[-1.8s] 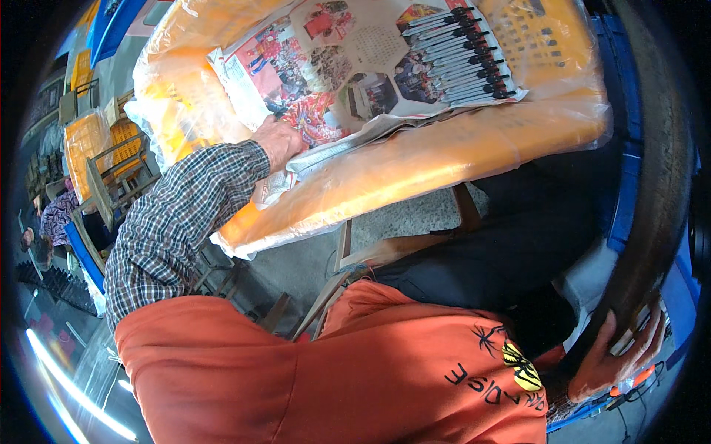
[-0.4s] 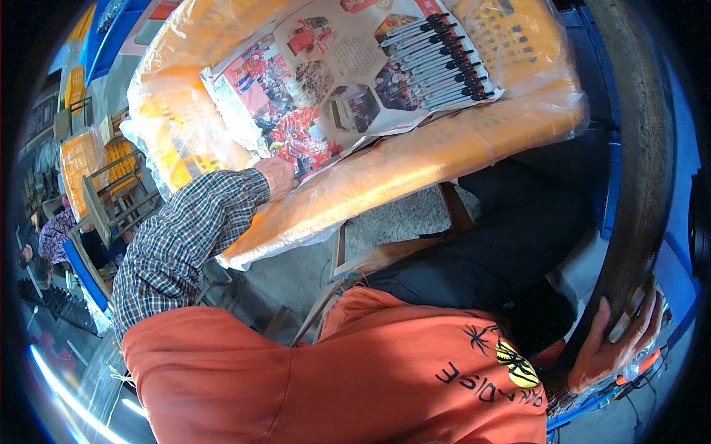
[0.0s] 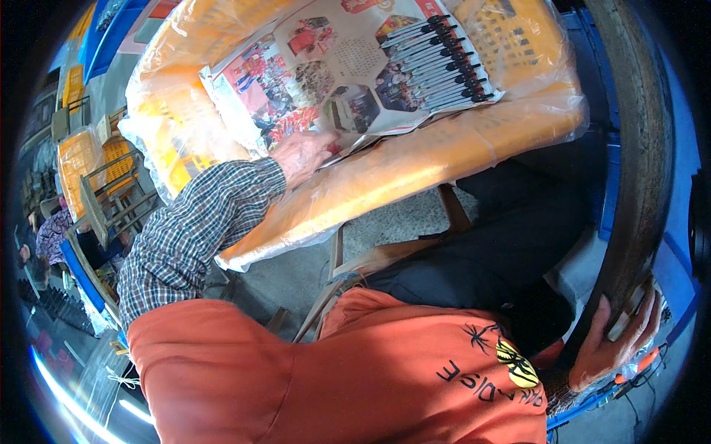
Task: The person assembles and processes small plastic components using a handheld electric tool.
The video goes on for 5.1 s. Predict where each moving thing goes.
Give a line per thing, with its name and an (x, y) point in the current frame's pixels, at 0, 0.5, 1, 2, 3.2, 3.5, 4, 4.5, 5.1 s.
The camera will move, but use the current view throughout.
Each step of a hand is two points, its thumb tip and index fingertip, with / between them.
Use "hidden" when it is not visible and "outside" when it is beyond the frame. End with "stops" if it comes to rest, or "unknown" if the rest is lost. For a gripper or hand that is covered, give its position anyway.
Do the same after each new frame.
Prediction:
printed newspaper sheet: (339, 80) (343, 73) (347, 65) (354, 69) (350, 59) stops
metal drawing compass with black plastic head: hidden hidden hidden hidden hidden hidden (455, 103) (457, 102) (462, 58)
left hand: (321, 155)/(330, 144) (350, 157)/(360, 149) (330, 95)/(342, 85) (348, 21)/outside (402, 73)/(404, 35) (409, 94)/(415, 56) (433, 127)/(439, 120) (424, 105)/(428, 97) (450, 76)/(472, 67)
right hand: (613, 296)/(652, 284) (611, 301)/(653, 287) (610, 303)/(653, 285) (605, 305)/(650, 290) (608, 304)/(652, 291) (608, 306)/(652, 292) (609, 302)/(653, 286) (606, 300)/(652, 283) (598, 317)/(639, 315)

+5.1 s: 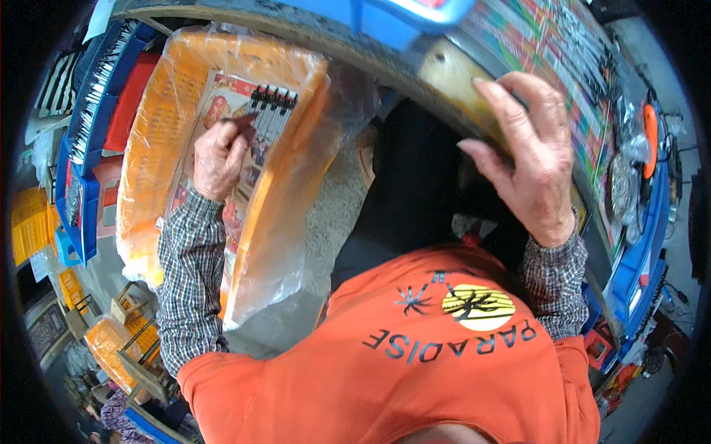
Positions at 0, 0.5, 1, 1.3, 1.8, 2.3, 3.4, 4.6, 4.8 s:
metal drawing compass with black plastic head: (244, 119) (265, 116) (374, 96) (437, 87) (553, 64) (542, 64) (546, 70) (546, 133) (546, 151)
orange and black electric screwdriver: (650, 144) (650, 144) (650, 144) (650, 144) (650, 144) (641, 113) (690, 205) (677, 242) (674, 239)
left hand: (248, 133)/(254, 117) (265, 128)/(273, 115) (374, 103)/(379, 98) (445, 87)/(444, 87) (557, 69)/(560, 62) (545, 64)/(550, 58) (546, 72)/(548, 65) (544, 137)/(558, 132) (538, 153)/(554, 150)
right hand: (480, 142)/(486, 84) (506, 167)/(522, 130) (533, 194)/(556, 171) (555, 202)/(580, 178) (602, 201)/(624, 186) (637, 122)/(647, 121) unknown

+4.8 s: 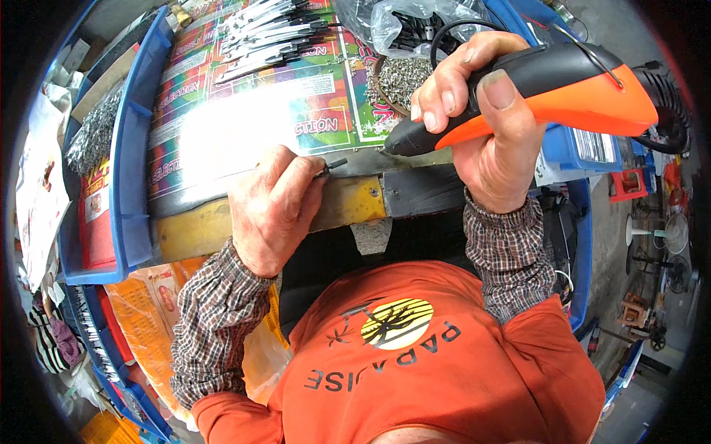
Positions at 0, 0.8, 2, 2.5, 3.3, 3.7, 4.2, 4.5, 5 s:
metal drawing compass with black plastic head: (324, 169) (356, 183) (372, 176) (372, 176) (374, 176) (378, 173) (379, 173) stops
orange and black electric screwdriver: (539, 93) (525, 122) (531, 108) (535, 106) (536, 107) (537, 107) (541, 101) (537, 89) (538, 88)
left hand: (314, 183)/(317, 169) (340, 196)/(347, 187) (348, 189)/(362, 165) (351, 186)/(363, 164) (354, 188)/(362, 171) (352, 186)/(368, 160) (352, 188)/(368, 161) (355, 196)/(370, 161) (356, 187)/(375, 161)
right hand: (495, 82)/(468, 55) (629, 139)/(540, 58) (633, 114)/(551, 48) (632, 114)/(550, 49) (637, 116)/(557, 48) (634, 114)/(556, 49) (631, 110)/(556, 50) (599, 91)/(520, 43) (602, 87)/(525, 39)

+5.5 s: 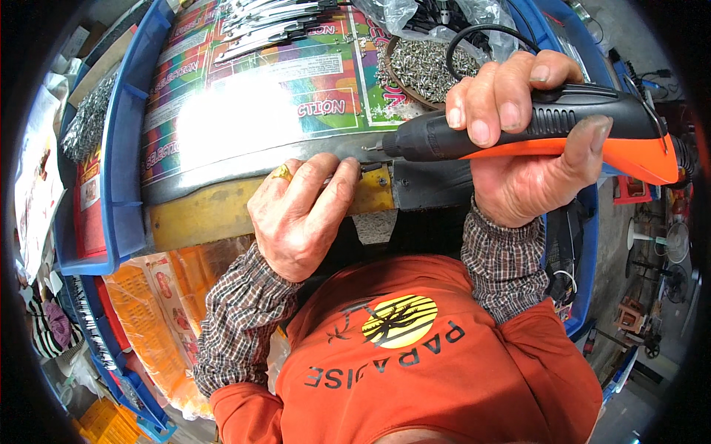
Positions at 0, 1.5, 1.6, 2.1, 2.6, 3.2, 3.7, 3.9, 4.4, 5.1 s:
orange and black electric screwdriver: (535, 127) (544, 132) (544, 133) (543, 136) (536, 137) (535, 136) (537, 136) (537, 136) (539, 137) (541, 141)
left hand: (338, 184)/(352, 162) (331, 203)/(344, 172) unknown
right hand: (625, 157)/(547, 72) (635, 166)/(558, 81) (635, 169)/(559, 81) (648, 176)/(572, 80) (645, 173)/(573, 88) (648, 172)/(572, 80) (648, 168)/(574, 86) unknown

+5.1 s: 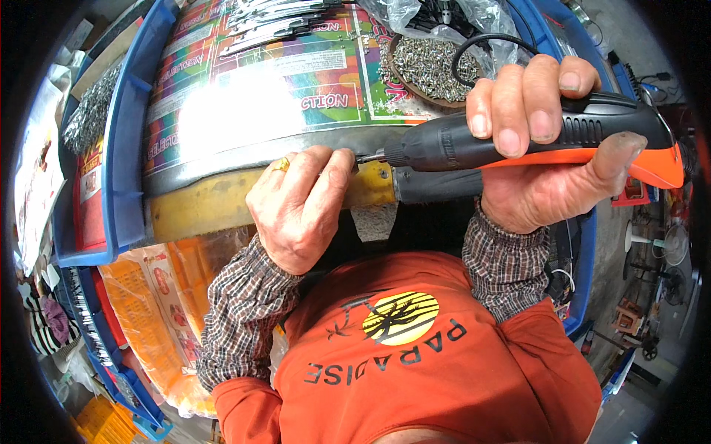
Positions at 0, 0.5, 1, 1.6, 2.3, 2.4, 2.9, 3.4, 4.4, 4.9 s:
metal drawing compass with black plastic head: (355, 165) (298, 192) (304, 210) (321, 203) (331, 192) (329, 192) (333, 189) (335, 188) (338, 190) (341, 189)
orange and black electric screwdriver: (540, 134) (507, 149) (469, 166) (446, 163) (378, 176) (303, 197) (330, 185) (383, 172) (288, 225) (326, 228)
left hand: (335, 171)/(344, 153) (295, 205)/(294, 182) (304, 215)/(308, 200) (324, 197)/(328, 195) (332, 197)/(332, 197) (333, 201)/(333, 201) (336, 197)/(338, 197) (338, 196)/(342, 197) (341, 197)/(342, 200) (347, 199)/(348, 202)
right hand: (647, 177)/(578, 79) (658, 260)/(561, 75) (613, 292)/(455, 86) (596, 302)/(405, 96) (562, 342)/(322, 140) (452, 421)/(279, 143) (517, 406)/(280, 160) (607, 326)/(310, 104) outside/(242, 211) (558, 438)/(256, 195)

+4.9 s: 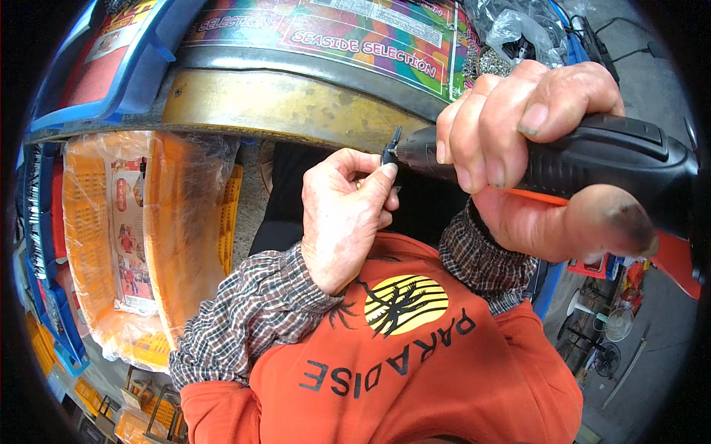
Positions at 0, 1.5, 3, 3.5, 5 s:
metal drawing compass with black plastic head: (390, 157) hidden hidden hidden (516, 10)
orange and black electric screwdriver: (561, 164) (623, 182) (605, 179) stops
bunch of metal compasses with black heads: outside outside (349, 25) (358, 30) (345, 12)
left hand: (394, 167)/(389, 171) outside outside (416, 1)/outside (435, 54)/(447, 42)
right hand: (638, 305)/(557, 123) (623, 201)/(581, 131) (611, 220)/(583, 149) (615, 214)/(587, 145) (603, 215)/(583, 149)

